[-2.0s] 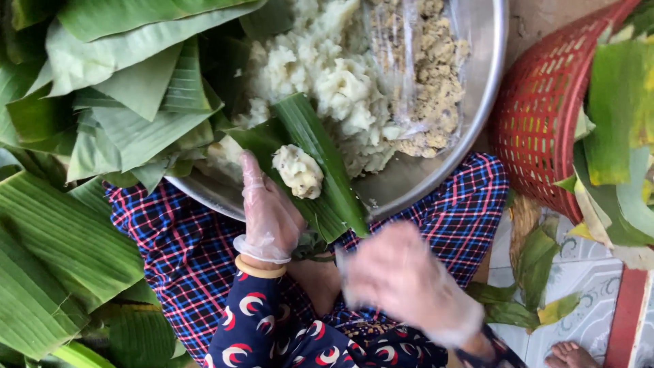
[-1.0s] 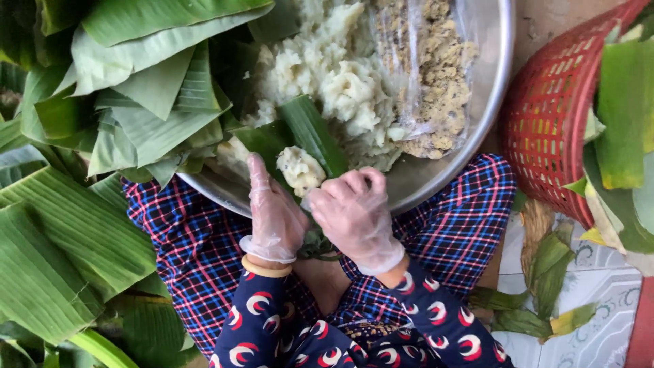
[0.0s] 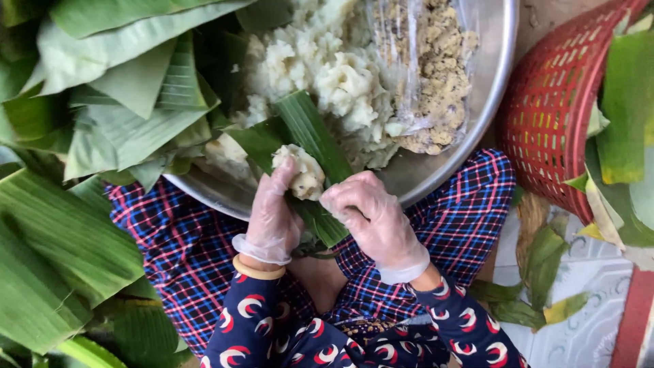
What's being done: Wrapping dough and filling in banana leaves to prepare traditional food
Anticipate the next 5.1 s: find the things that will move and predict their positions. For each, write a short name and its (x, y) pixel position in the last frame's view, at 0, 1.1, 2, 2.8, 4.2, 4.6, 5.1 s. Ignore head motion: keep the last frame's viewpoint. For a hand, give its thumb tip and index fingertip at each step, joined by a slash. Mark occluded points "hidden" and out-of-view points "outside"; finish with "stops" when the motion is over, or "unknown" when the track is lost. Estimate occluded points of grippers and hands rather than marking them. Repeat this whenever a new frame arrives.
green banana leaf piece: (307, 151) (313, 152) (303, 151) (278, 183) (252, 187) (242, 191) (195, 278)
left hand: (291, 157)/(300, 162) (297, 166)/(303, 155) (284, 146)/(296, 139) (296, 188)/(292, 168) (248, 165)/(280, 194) (266, 180)/(296, 193) (240, 179)/(265, 196)
right hand: (330, 210)/(334, 216) (341, 212)/(341, 215) (326, 205)/(344, 151) (295, 225)/(291, 195) (269, 216)/(273, 169) (297, 213)/(282, 188) (312, 214)/(296, 202)

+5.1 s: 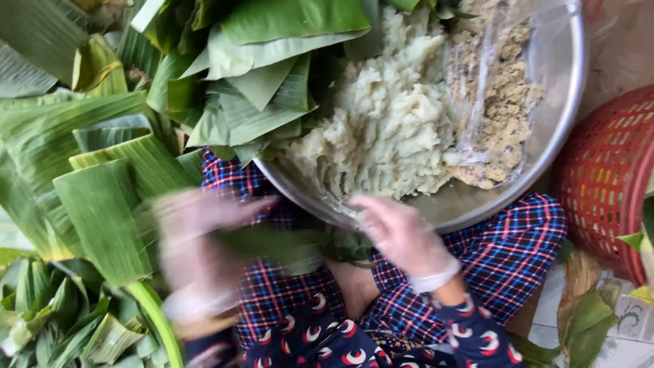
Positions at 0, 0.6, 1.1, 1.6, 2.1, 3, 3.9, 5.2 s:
green banana leaf piece: (262, 82) (262, 82) (262, 82) (262, 82) (270, 88) (273, 157) (346, 34) (346, 34)
filled white dough ball: hidden hidden hidden hidden hidden hidden (324, 189) (332, 171)
left hand: (320, 171)/(336, 189) (326, 143)/(328, 140) (359, 167)/(367, 140) (294, 116)/(274, 79) (276, 122)/(274, 124) (232, 188)/(221, 177) (294, 175)/(300, 164) (312, 138)/(350, 126)
right hand: (367, 217)/(353, 204) (385, 202)/(383, 195) (381, 202)/(379, 194) (385, 200)/(383, 188) (383, 199)/(382, 188) (331, 168)/(332, 148) (332, 200)/(333, 200) (316, 196)/(329, 143)

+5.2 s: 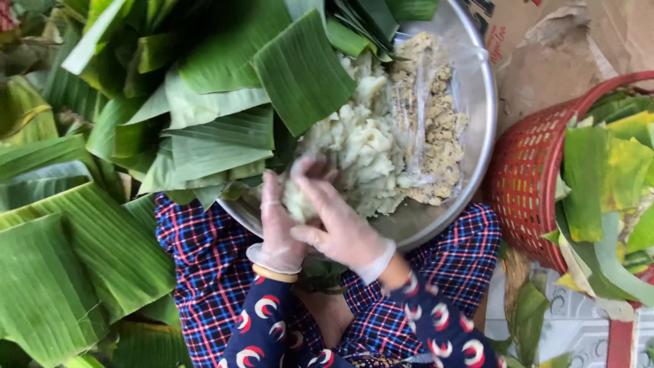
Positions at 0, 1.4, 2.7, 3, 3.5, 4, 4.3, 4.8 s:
filled white dough ball: (298, 200) (308, 192) (322, 203) (320, 192) (313, 199) (319, 202) (329, 206) (362, 214)
pinch of tan filling: hidden hidden (315, 197) (316, 201) (317, 207) (318, 214) (318, 215) hidden
left hand: (276, 171)/(311, 155) (312, 176)/(317, 167) (311, 177)/(318, 162) (323, 188)/(325, 161) (301, 182)/(312, 163) (315, 183)/(316, 166) (322, 192)/(322, 172) (308, 180)/(320, 157)
right hand: (285, 227)/(292, 173) (425, 156)/(423, 135) (323, 197)/(317, 189) (323, 199)/(332, 160) (308, 210)/(316, 170) (326, 222)/(327, 210) (338, 216)/(334, 197) (362, 198)/(353, 184)

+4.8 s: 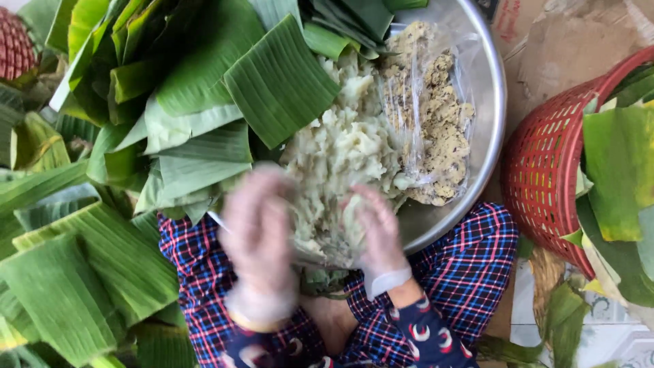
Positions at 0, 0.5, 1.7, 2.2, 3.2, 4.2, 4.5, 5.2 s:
green banana leaf piece: (282, 81) (265, 148) (346, 181) (345, 181) (335, 200) (309, 195) (317, 207) (173, 315)
filled white dough ball: (355, 220) (368, 232) hidden (333, 217) (318, 222) hidden hidden hidden
left hand: (277, 194)/(284, 171) (286, 193)/(277, 174) (309, 180)/(319, 182) (307, 179)/(322, 186) (305, 174)/(320, 172) (302, 189)/(322, 186) (298, 191)/(324, 177) (145, 276)/(169, 282)
right hand: (353, 204)/(346, 189) (363, 219)/(360, 200) (327, 232)/(318, 197) (331, 226)/(321, 198) (359, 221)/(361, 194) (310, 221)/(316, 210) (316, 215)/(324, 210) (309, 240)/(299, 228)

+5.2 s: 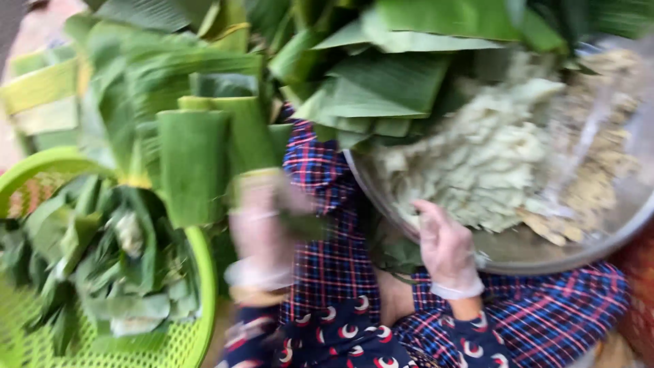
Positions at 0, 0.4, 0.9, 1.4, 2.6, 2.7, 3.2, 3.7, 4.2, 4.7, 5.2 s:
green banana leaf piece: (373, 104) (373, 104) (431, 166) (465, 121) stops
plain white dough lump: hidden hidden hidden hidden hidden hidden hidden hidden hidden (439, 249) (444, 196)
left hand: (286, 179)/(302, 194) (179, 200)/(146, 177) (429, 206)/(426, 201) (433, 139)/(425, 106) (399, 153)/(412, 153) (398, 155)/(411, 155) (400, 154)/(412, 152) (428, 177)/(434, 180) (445, 179)/(454, 180) (441, 171)/(449, 170) (452, 174)/(466, 159)
right hand: (424, 217)/(413, 203) (415, 213)/(413, 206) (414, 209)/(417, 188) (414, 198)/(418, 202) (413, 220)/(415, 226) (420, 217)/(419, 221) (400, 216)/(399, 217) (419, 236)/(415, 235) (417, 228)/(425, 236) (438, 249)/(437, 242) (435, 222)/(444, 187)

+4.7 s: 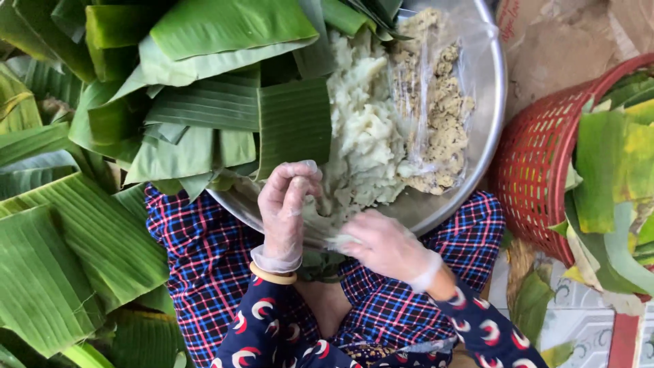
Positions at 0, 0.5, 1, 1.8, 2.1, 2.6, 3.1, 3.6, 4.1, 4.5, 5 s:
plain white dough lump: (342, 241) (324, 193) (327, 195) (323, 201) (327, 200) (337, 192) (317, 194) (330, 185) (324, 185) (322, 210) (325, 205)
left hand: (305, 175)/(312, 170) (316, 174)/(330, 150) (340, 183)/(344, 162) (328, 192)/(340, 171) (316, 181)/(330, 153) (329, 172)/(341, 149) (325, 181)/(320, 156) (346, 189)/(340, 154) (333, 181)/(331, 158) (315, 178)/(318, 164) (320, 179)/(323, 164)
right hand: (341, 242)/(339, 235) (329, 218)/(323, 183) (332, 216)/(328, 207) (322, 207)/(329, 213) (321, 203)/(318, 195) (337, 199)/(339, 189) (327, 204)/(325, 159) (340, 189)/(345, 152) (333, 191)/(333, 156) (334, 187)/(328, 162) (334, 180)/(325, 161)

